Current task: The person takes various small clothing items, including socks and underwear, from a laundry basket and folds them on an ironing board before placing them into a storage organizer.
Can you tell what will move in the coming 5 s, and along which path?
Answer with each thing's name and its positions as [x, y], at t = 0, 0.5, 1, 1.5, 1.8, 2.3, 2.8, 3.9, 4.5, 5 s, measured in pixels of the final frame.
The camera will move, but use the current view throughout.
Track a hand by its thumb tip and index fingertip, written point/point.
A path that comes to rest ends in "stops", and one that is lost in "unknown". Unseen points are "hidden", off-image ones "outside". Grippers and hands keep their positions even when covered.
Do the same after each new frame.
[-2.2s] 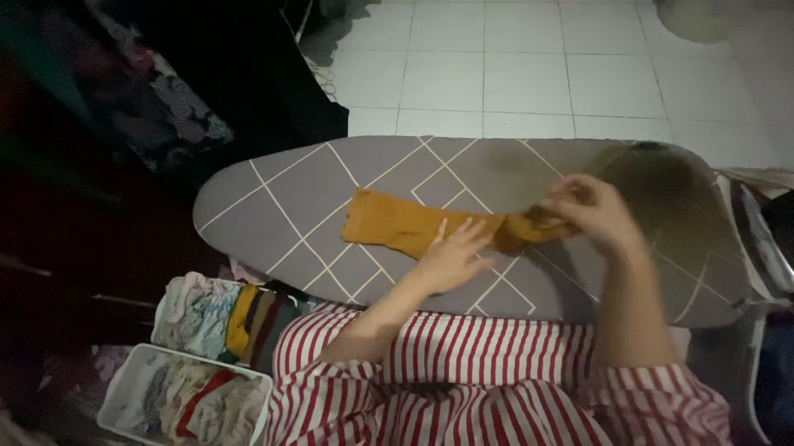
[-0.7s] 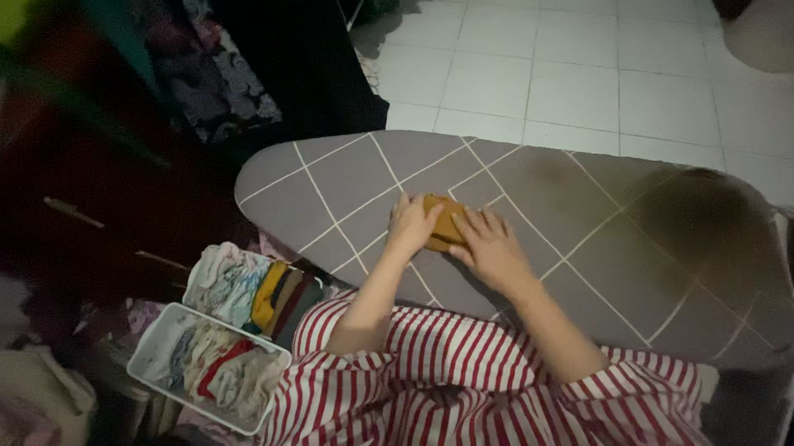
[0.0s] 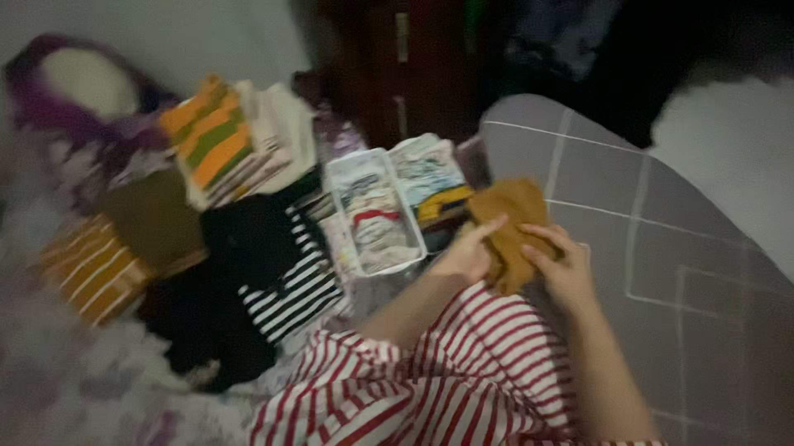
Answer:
mustard yellow leggings: [511, 229] [262, 217] [252, 190] hidden hidden hidden hidden hidden hidden hidden
left hand: [497, 222]/[507, 216] [243, 211]/[215, 189] [293, 207]/[269, 187] [602, 301]/[625, 269] outside outside outside outside outside outside
right hand: [523, 250]/[522, 233] [381, 282]/[364, 255] [409, 256]/[398, 239] [621, 298]/[620, 284] outside outside outside outside outside outside

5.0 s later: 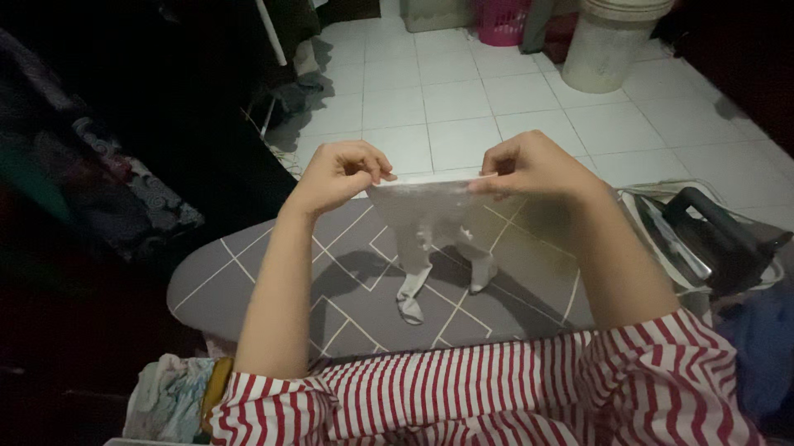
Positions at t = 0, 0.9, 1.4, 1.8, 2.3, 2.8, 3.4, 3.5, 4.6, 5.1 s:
white baby tights: [434, 225] [453, 233] [449, 265] [460, 236] [451, 207] [457, 166] [349, 207] [366, 221] [376, 262] [436, 252]
left hand: [370, 175]/[378, 179] [400, 194]/[390, 210] [412, 220]/[414, 222] [418, 229]/[450, 199] [446, 151]/[464, 131] [451, 98]/[465, 72] [271, 145]/[265, 126] [264, 183]/[261, 170] [423, 247]/[418, 234] [434, 261]/[439, 255]
right hand: [473, 187]/[484, 189] [469, 179]/[469, 157] [461, 259]/[449, 246] [449, 201]/[447, 196] [456, 219]/[449, 207] [455, 238]/[446, 224] [424, 280]/[413, 279] [459, 259]/[457, 259] [428, 248]/[431, 227] [478, 235]/[491, 212]

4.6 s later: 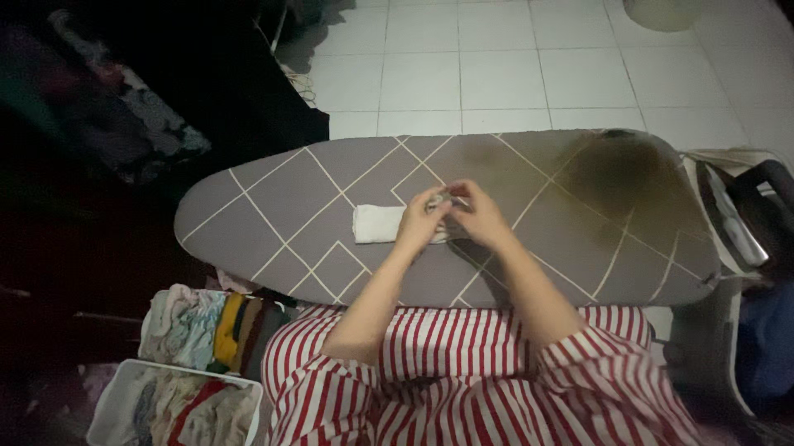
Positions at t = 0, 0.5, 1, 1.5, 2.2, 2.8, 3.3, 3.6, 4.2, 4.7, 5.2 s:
white baby tights: [395, 224] [462, 220] [415, 212] [317, 271] outside outside outside hidden hidden hidden hidden
grey boxer briefs: hidden hidden hidden hidden hidden hidden hidden hidden outside [780, 371] [602, 272]
left hand: [443, 210]/[438, 195] [454, 226]/[460, 220] [412, 201]/[391, 187] [323, 262]/[316, 264] outside outside [169, 411]/[130, 390] [470, 262]/[477, 228] [591, 272]/[598, 262] [707, 335]/[736, 336] [524, 224]/[547, 227]
right hand: [449, 212]/[455, 189] [507, 202]/[525, 179] [437, 209]/[436, 190] [334, 271]/[333, 237] [260, 412]/[241, 416] [247, 403]/[244, 399] [278, 330]/[274, 329] [503, 252]/[496, 252] outside outside [733, 203]/[710, 217]

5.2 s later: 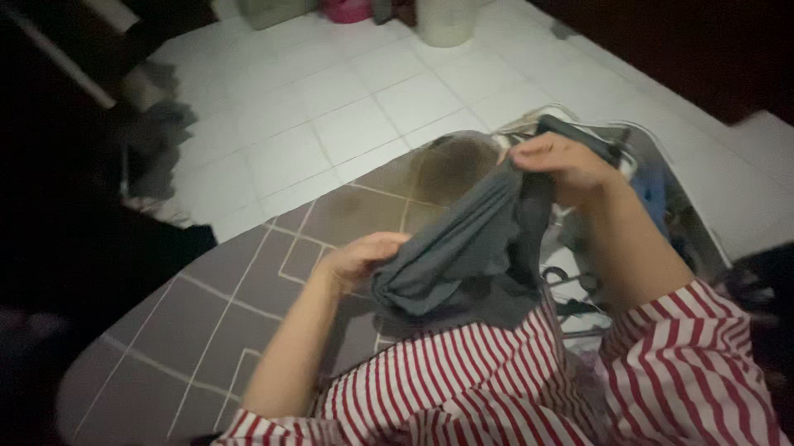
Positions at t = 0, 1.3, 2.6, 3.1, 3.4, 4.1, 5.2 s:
grey boxer briefs: [469, 254] [324, 217] [333, 268] [343, 270] [347, 251] [345, 214] [392, 213]
left hand: [395, 245]/[417, 239] [155, 220]/[159, 211] [147, 280]/[149, 279] [330, 236]/[334, 210] [336, 260]/[332, 238] [317, 296]/[314, 291] [368, 192]/[382, 195]
right hand: [518, 164]/[513, 180] [434, 204]/[439, 200] [462, 173]/[480, 166] [339, 235]/[336, 205] [361, 203]/[361, 197] [447, 208]/[443, 196] [426, 205]/[418, 215]

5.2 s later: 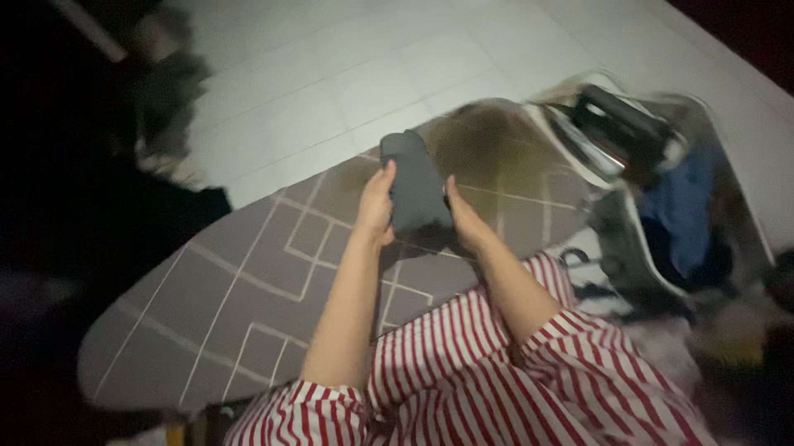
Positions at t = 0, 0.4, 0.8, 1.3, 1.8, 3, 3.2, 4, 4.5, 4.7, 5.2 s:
grey boxer briefs: [416, 188] [473, 189] [488, 194] [497, 199] stops
black strappy undergarment: hidden outside outside outside outside [370, 267] [353, 275] [200, 95] [337, 258] [343, 272] [326, 246]
left hand: [390, 166]/[405, 167] [469, 171]/[451, 166] [480, 202]/[478, 183] [530, 229]/[531, 204] [629, 320]/[648, 282] [340, 228]/[346, 206] [341, 241]/[329, 204] [160, 91]/[114, 69] [385, 332]/[367, 301] [386, 336]/[388, 322] [310, 244]/[274, 239]
right hand: [453, 180]/[442, 189] [497, 182]/[483, 182] [765, 320]/outside outside outside [409, 204]/[395, 177] [390, 236]/[376, 228] [299, 49]/[297, 40] [426, 292]/[438, 288] [438, 300]/[440, 294] [349, 214]/[357, 182]

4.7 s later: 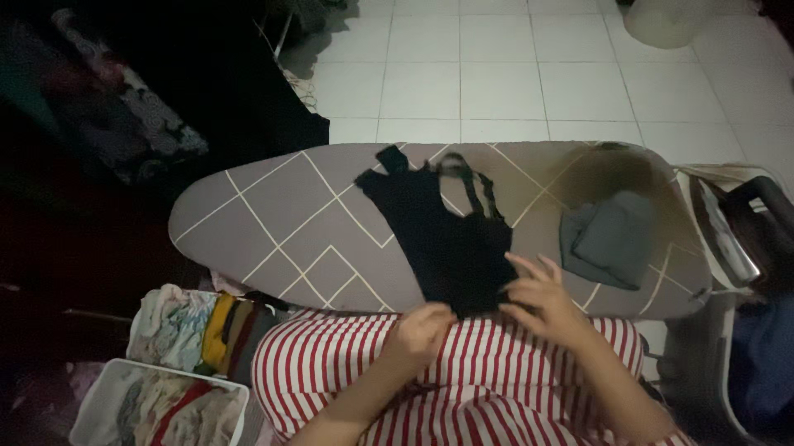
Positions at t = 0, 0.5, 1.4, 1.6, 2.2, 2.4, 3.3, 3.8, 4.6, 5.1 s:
black strappy undergarment: [449, 242] [433, 211] [437, 205] [448, 199] [442, 218] [442, 218] [442, 218] hidden hidden hidden
larger black garment: hidden hidden hidden hidden outside outside [496, 181] [468, 277] [464, 281] [448, 268]
left hand: [444, 319]/[451, 307] [407, 202]/[376, 183] [424, 192]/[428, 168] [463, 210]/[457, 184] [591, 311]/[606, 291] [647, 368]/[667, 344] [391, 208]/[398, 170] [403, 290]/[410, 269] [410, 293]/[405, 283] [369, 242]/[358, 235]
right hand: [506, 310]/[510, 306] [455, 191]/[476, 164] [424, 197]/[433, 185] [461, 214]/[465, 206] outside outside [614, 288]/[614, 278] [484, 214]/[492, 201] [472, 213]/[449, 191] [500, 206]/[507, 194]

